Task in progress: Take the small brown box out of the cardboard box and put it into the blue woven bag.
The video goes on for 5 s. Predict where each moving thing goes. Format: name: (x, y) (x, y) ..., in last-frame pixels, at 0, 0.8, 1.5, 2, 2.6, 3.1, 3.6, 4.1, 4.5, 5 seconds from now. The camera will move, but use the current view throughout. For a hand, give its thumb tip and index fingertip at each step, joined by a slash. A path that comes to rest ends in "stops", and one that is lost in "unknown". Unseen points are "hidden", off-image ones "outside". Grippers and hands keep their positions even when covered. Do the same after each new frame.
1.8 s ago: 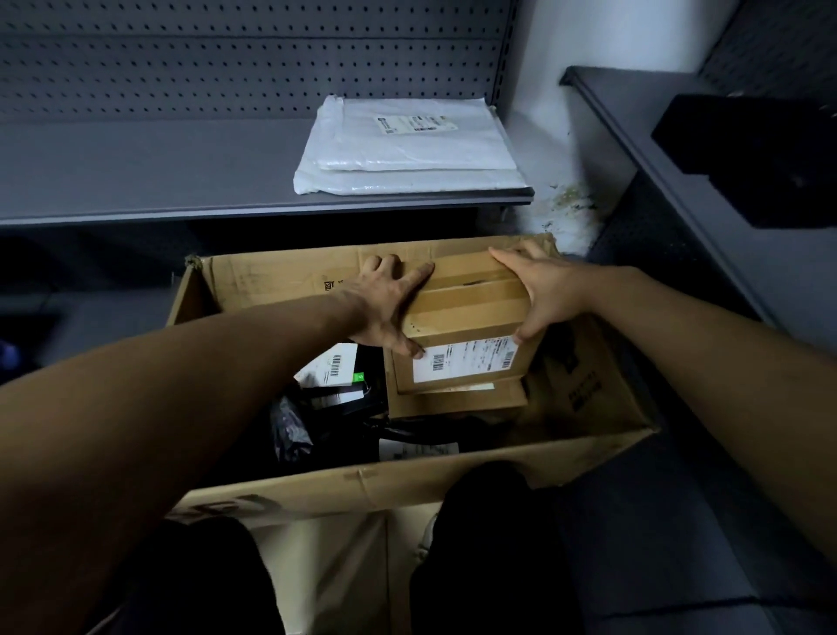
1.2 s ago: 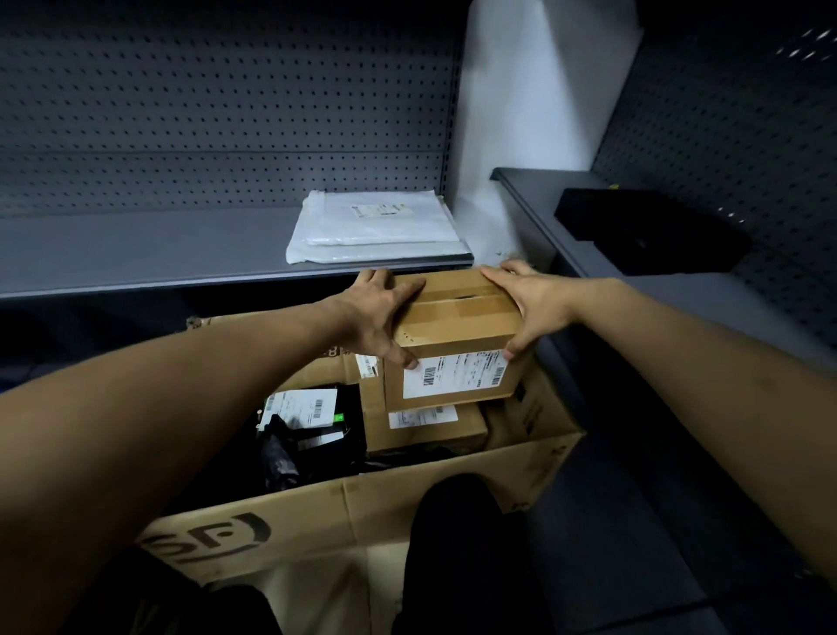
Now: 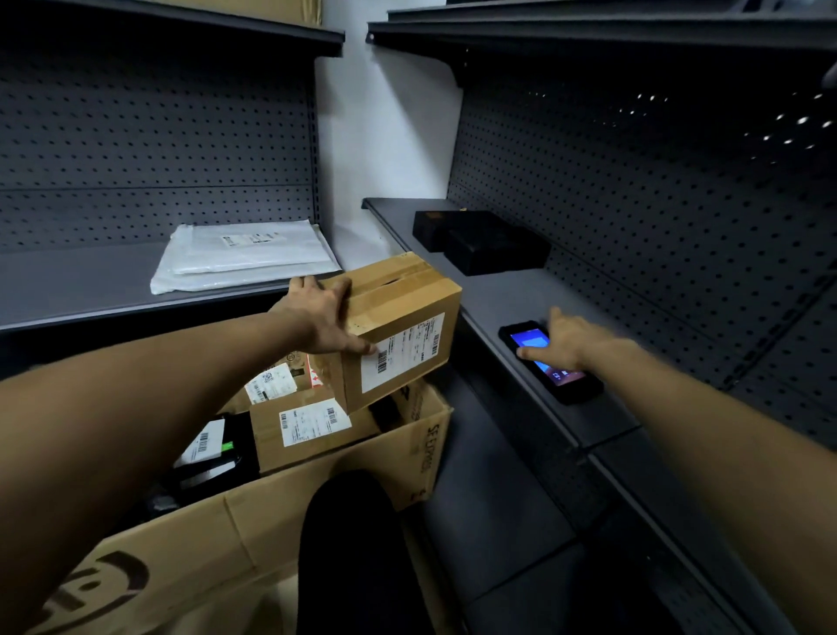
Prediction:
small brown cardboard box: (386, 330) (377, 333) (359, 317) (357, 317) (351, 319) (350, 322) (356, 326) (376, 334) (389, 345) (378, 358)
handheld barcode scanner with blue screen: (549, 360) (544, 357) (500, 366) (502, 368) (508, 360) (513, 359) (530, 351) (555, 360) stops
left hand: (378, 350)/(348, 276) (367, 343)/(336, 278) (359, 325)/(318, 278) (357, 325)/(317, 279) (352, 324)/(311, 281) (352, 327)/(312, 279) (354, 330)/(317, 278) (360, 344)/(332, 277) (361, 357)/(343, 282) (336, 373)/(335, 288)
right hand: (519, 351)/(553, 323) (519, 358)/(557, 353) (496, 391)/(513, 367) (493, 393)/(508, 362) (493, 384)/(503, 326) (497, 382)/(510, 328) (509, 365)/(546, 350) (526, 363)/(568, 352) (475, 338)/(489, 273) (424, 351)/(404, 265)

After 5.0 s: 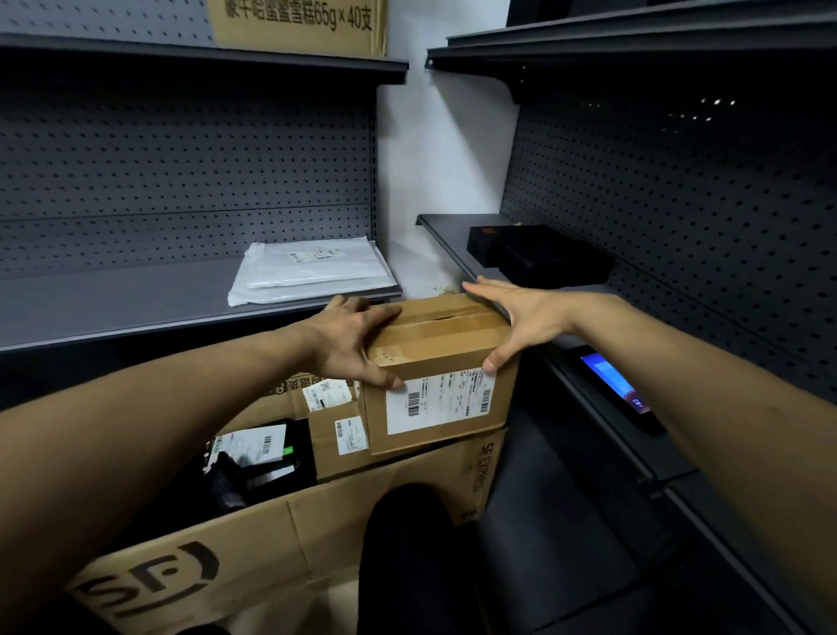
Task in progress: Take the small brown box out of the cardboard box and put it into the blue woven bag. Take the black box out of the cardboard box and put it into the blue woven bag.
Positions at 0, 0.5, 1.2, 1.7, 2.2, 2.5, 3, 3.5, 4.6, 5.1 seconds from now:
small brown cardboard box: (439, 373) (354, 355) (41, 338) outside outside outside outside outside outside hidden
left hand: (399, 386)/(398, 304) (306, 375)/(303, 289) outside outside outside outside outside outside outside (56, 405)/(47, 363)
right hand: (485, 368)/(464, 282) (395, 348)/(374, 269) (69, 308)/(43, 223) outside outside outside outside outside outside (161, 362)/(167, 320)

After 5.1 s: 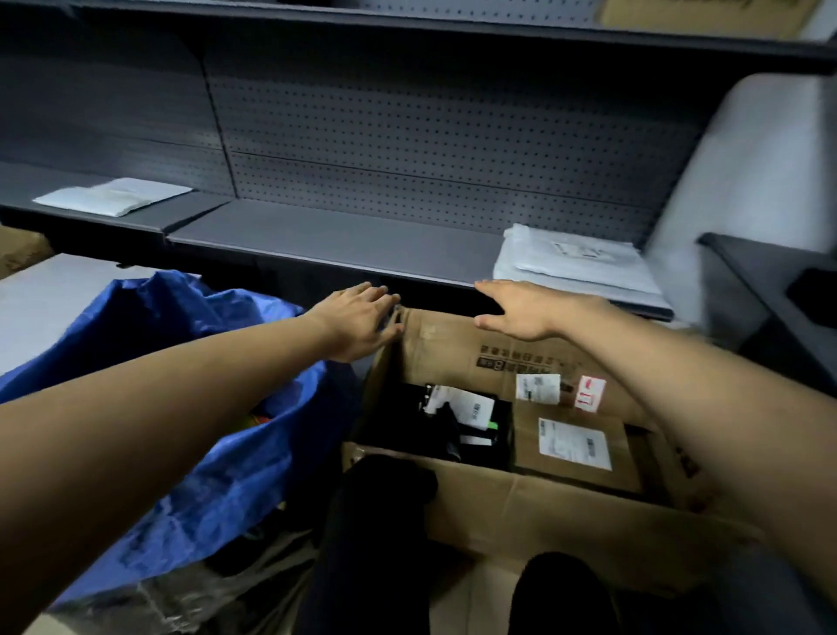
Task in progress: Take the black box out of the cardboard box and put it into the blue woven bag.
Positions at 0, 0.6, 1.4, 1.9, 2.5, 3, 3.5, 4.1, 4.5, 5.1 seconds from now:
flat black box with white label and green sticker: (462, 407) (462, 407) (462, 407) (462, 407) (466, 401) (484, 369) (525, 343) (661, 348) (710, 367) (745, 370)
left hand: (402, 326)/(395, 290) (470, 361)/(465, 333) (444, 393)/(451, 370) (436, 417)/(438, 375) (438, 406)/(442, 373) (457, 391)/(457, 336) (492, 375)/(492, 303) (615, 384)/(617, 292) (658, 402)/(661, 308) (686, 404)/(685, 317)
right hand: (473, 317)/(477, 281) (547, 364)/(550, 330) (491, 405)/(492, 372) (480, 430)/(483, 382) (486, 426)/(485, 380) (508, 399)/(508, 345) (558, 384)/(560, 312) (705, 402)/(724, 314) (745, 422)/(779, 327) outside

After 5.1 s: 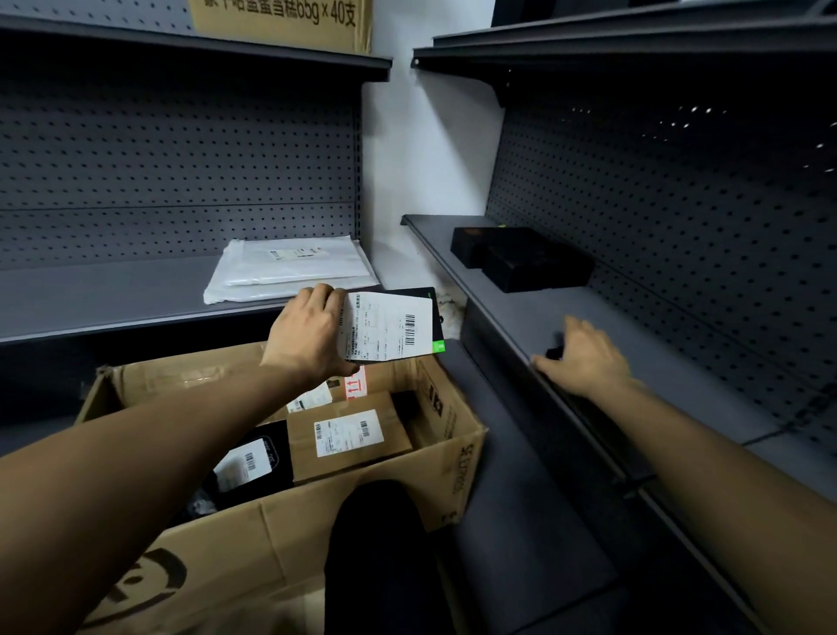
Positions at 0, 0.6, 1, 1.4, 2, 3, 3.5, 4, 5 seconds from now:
handheld barcode scanner with blue screen: (557, 351) (592, 374) (537, 360) (511, 362) (581, 361) (567, 373) (567, 373) (567, 373) hidden
flat black box with white label and green sticker: (390, 325) (402, 322) (400, 319) (392, 320) (405, 330) (401, 340) (344, 325) (174, 305) outside
left hand: (362, 369)/(340, 294) (375, 366)/(353, 299) (373, 364)/(349, 299) (367, 365)/(342, 299) (373, 377)/(351, 303) (371, 386)/(350, 304) (315, 376)/(289, 281) (135, 374)/(95, 269) outside
right hand: (532, 357)/(570, 326) (556, 378)/(608, 377) (498, 374)/(553, 364) (475, 377)/(536, 362) (551, 369)/(597, 369) (455, 383)/(464, 282) (387, 360)/(385, 271) (237, 343)/(218, 248) outside

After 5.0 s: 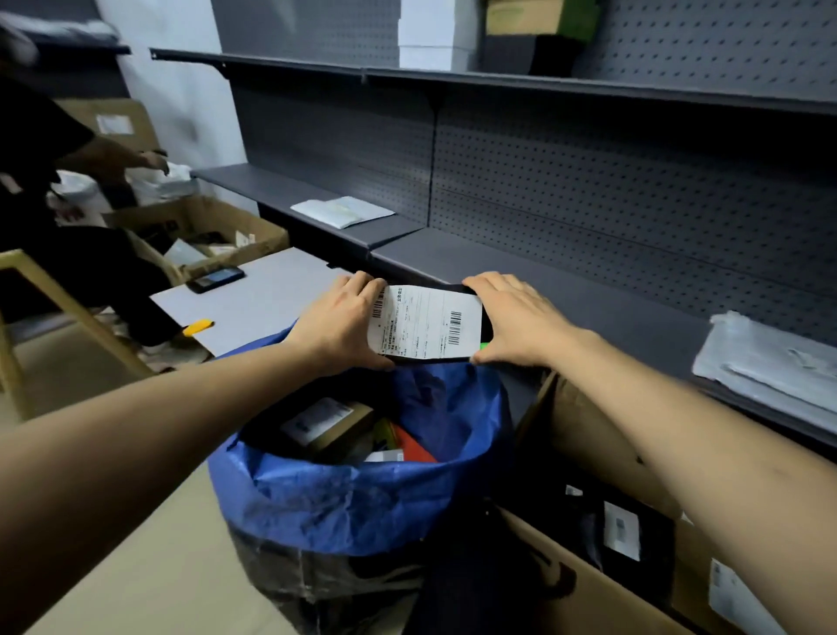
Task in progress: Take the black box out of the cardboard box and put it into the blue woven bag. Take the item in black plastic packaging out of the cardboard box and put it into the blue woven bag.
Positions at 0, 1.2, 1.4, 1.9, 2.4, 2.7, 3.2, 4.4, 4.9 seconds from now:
flat black box with white label and green sticker: (428, 322) (376, 414) (376, 419) (405, 489) hidden hidden hidden hidden hidden
left hand: (396, 368)/(379, 289) (353, 454)/(341, 403) (355, 457)/(337, 402) (364, 401)/(341, 372) (392, 377)/(373, 340) (444, 365)/(425, 324) (581, 406)/(567, 355) (587, 488)/(582, 456) (579, 492)/(583, 462)
right hand: (465, 362)/(463, 281) (412, 434)/(396, 389) (413, 438)/(394, 389) (397, 412)/(385, 361) (416, 395)/(415, 336) (478, 375)/(484, 315) (635, 424)/(650, 361) (665, 542)/(675, 484) (647, 551)/(654, 497)

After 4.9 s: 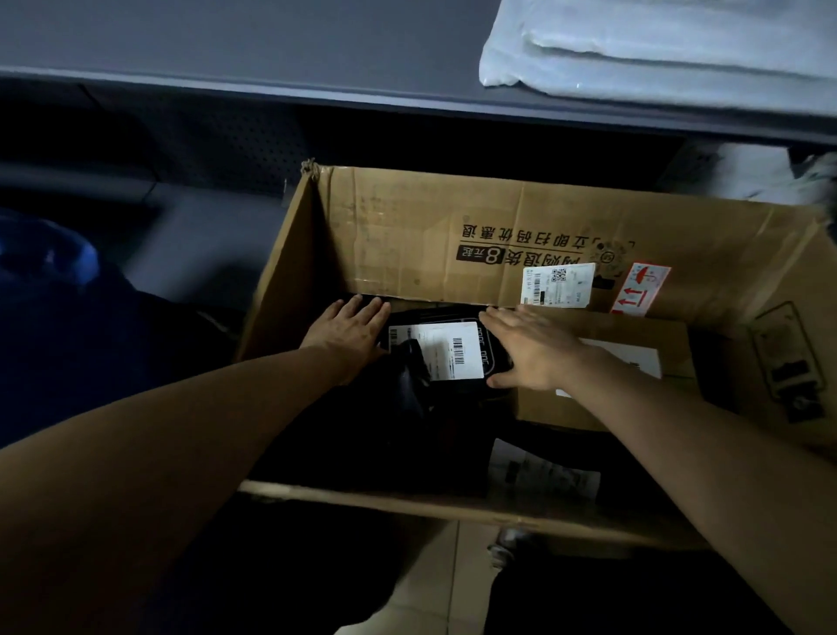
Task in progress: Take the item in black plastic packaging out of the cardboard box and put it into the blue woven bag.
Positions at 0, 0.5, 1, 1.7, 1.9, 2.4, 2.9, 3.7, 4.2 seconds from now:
black plastic-wrapped package with white label: (438, 352) (440, 350) (445, 351) (439, 349) (440, 352) (451, 338) (472, 322) outside hidden
left hand: (389, 343)/(387, 297) (397, 355)/(398, 299) (403, 346)/(412, 304) (383, 339)/(408, 299) (404, 379)/(414, 301) (403, 399)/(427, 270) (413, 402)/(439, 223) (707, 506)/outside outside
right hand: (481, 377)/(480, 302) (475, 390)/(470, 307) (467, 391)/(468, 310) (464, 398)/(467, 302) (471, 406)/(472, 303) (483, 407)/(492, 275) (519, 406)/(535, 237) outside unknown

